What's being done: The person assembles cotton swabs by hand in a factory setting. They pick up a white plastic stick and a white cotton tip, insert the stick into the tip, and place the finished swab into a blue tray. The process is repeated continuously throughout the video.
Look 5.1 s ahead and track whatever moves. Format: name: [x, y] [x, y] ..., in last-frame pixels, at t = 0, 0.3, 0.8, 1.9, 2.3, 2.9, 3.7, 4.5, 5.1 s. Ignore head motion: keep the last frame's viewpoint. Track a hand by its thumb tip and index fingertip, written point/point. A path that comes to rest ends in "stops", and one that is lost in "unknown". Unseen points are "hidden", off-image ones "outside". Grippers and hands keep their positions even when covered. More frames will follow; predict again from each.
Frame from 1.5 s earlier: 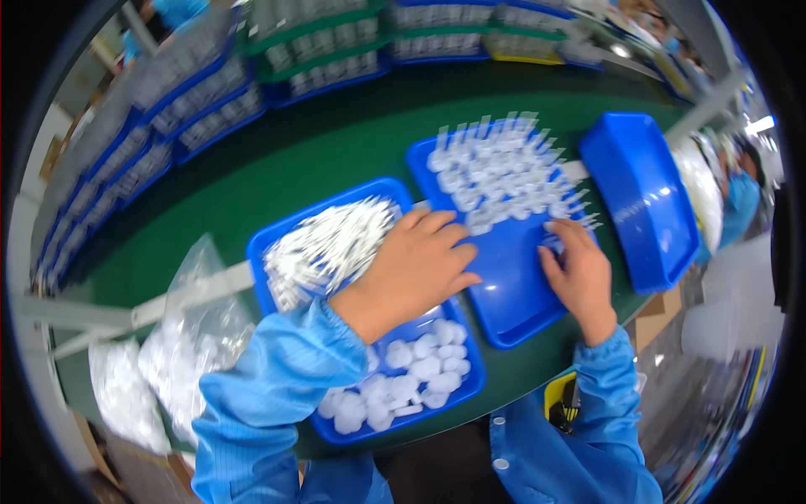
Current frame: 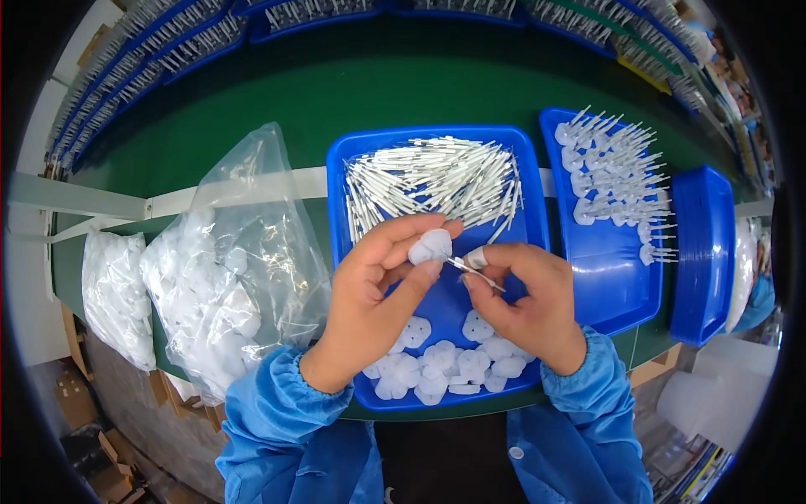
white plastic disc: [431, 246] [431, 247] [440, 246] [447, 265] [460, 274] [480, 303] [430, 252] [437, 257] [444, 267]
thin white stick: [476, 273] [481, 267] [480, 271] [467, 263] hidden hidden [447, 300] [454, 289] [453, 290]
left hand: [435, 268]/[437, 214] [431, 263]/[433, 218] [427, 264]/[441, 227] [443, 287]/[447, 243] [453, 296]/[460, 250] [460, 316]/[485, 286] [428, 270]/[439, 232] [426, 271]/[444, 237] [423, 285]/[445, 250]
right hand: [468, 280]/[476, 263] [473, 273]/[479, 254] [468, 277]/[479, 257] [465, 271]/[473, 265] [478, 288]/[484, 245] [483, 314]/[492, 280] [475, 287]/[484, 272] [464, 284]/[465, 267] [455, 281]/[468, 274]

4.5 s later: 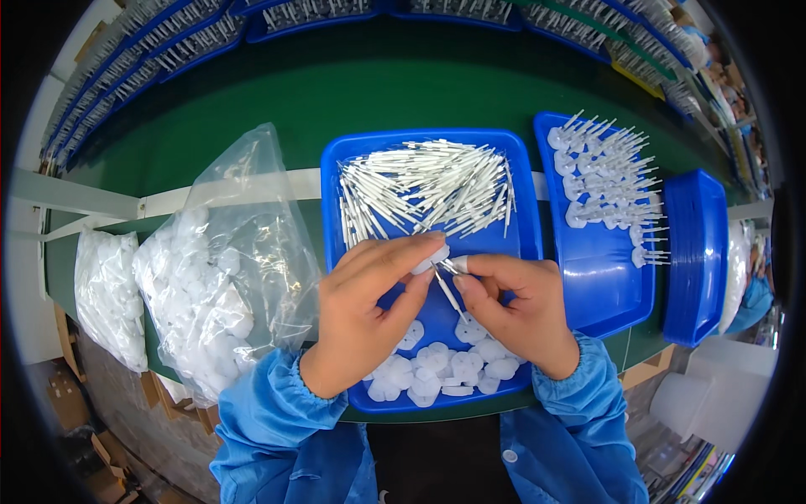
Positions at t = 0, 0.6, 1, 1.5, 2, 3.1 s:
white plastic disc: [431, 260] [437, 269] [439, 276] [446, 285] [458, 300] [426, 268]
thin white stick: [447, 291] [446, 293] hidden hidden hidden [436, 310]
thin white stick: [453, 270] hidden hidden hidden hidden [461, 296]
left hand: [419, 274]/[437, 239] [417, 288]/[438, 252] [424, 293]/[440, 254] [443, 308]/[449, 263] [449, 320]/[465, 278] [417, 295]/[440, 227]
right hand: [457, 286]/[458, 270] [448, 283]/[461, 276] [451, 284]/[460, 277] [458, 295]/[466, 259] [468, 301]/[474, 277] [461, 279]/[468, 256]

